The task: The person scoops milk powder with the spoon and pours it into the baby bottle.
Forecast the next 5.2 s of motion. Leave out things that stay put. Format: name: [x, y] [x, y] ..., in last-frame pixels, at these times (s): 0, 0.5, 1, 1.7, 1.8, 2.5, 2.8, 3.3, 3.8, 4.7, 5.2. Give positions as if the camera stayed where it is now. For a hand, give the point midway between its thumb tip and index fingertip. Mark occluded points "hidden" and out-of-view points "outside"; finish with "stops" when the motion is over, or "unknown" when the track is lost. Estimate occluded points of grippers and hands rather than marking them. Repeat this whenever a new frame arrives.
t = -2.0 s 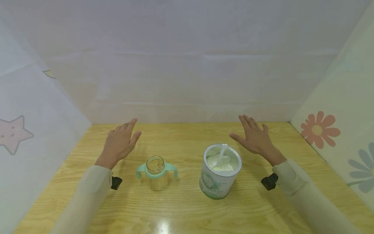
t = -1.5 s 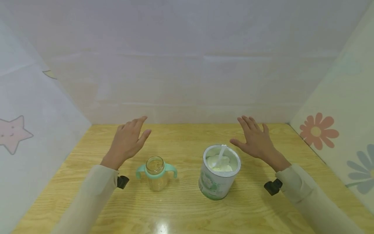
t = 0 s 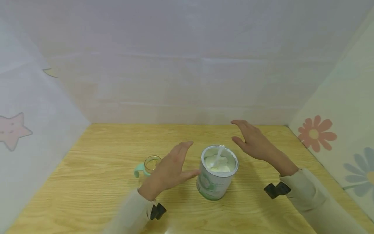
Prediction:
left hand: [200, 157] [210, 170] [214, 173] [217, 171] [217, 170] [216, 166] stops
right hand: [236, 130] [233, 134] [229, 138] [224, 150] [224, 151] [224, 150] [224, 147] [223, 150] [221, 157] [223, 152] [224, 149]

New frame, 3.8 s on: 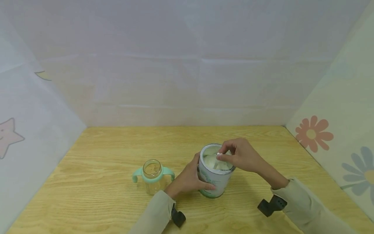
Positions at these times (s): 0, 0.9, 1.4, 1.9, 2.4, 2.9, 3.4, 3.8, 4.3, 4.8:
white plastic measuring spoon: [217, 162] [219, 160] [220, 160] [221, 159] [222, 159] [222, 160] [223, 157] [223, 155] [223, 149] [223, 148]
right hand: [222, 159] [223, 154] [224, 151] [226, 149] [227, 149] [227, 148] [229, 146] [229, 142] [228, 135] [229, 134]

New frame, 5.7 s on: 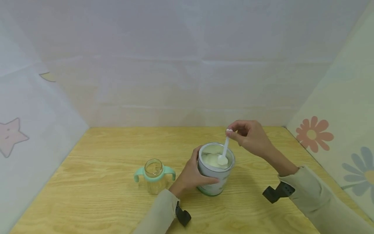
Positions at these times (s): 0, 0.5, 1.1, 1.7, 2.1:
left hand: [217, 162] [213, 161] [207, 158] [198, 153] [194, 151]
right hand: [231, 135] [228, 135] [228, 132] [228, 129] [228, 128]

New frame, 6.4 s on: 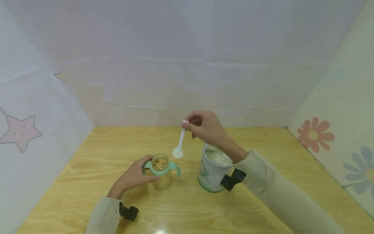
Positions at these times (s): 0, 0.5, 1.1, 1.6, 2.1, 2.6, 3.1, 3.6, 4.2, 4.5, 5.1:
white plastic measuring spoon: [181, 140] [172, 143] [167, 147] [165, 150] [164, 155] [166, 158] [168, 160] [167, 160] [166, 161] [167, 160] [169, 157]
right hand: [186, 126] [178, 130] [173, 136] [172, 143] [172, 153] [175, 160] [178, 165] [177, 165] [177, 165] [177, 164] [179, 158]

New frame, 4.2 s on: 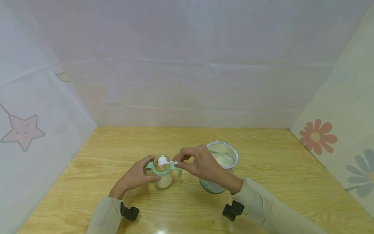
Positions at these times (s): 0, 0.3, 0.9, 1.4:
white plastic measuring spoon: [168, 162] [168, 160] [170, 158] [173, 153]
right hand: [178, 165] [178, 164] [180, 158] [183, 149]

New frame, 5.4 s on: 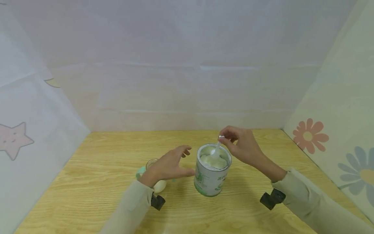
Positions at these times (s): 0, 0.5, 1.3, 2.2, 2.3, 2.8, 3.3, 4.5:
white plastic measuring spoon: [217, 148] [220, 149] [220, 155] [218, 160] [218, 160] [219, 161] [220, 159] [222, 155]
left hand: [197, 160] [205, 162] [210, 166] stops
right hand: [224, 140] [226, 143] [225, 150] [224, 155] [224, 156] [224, 157] [225, 152] [227, 143]

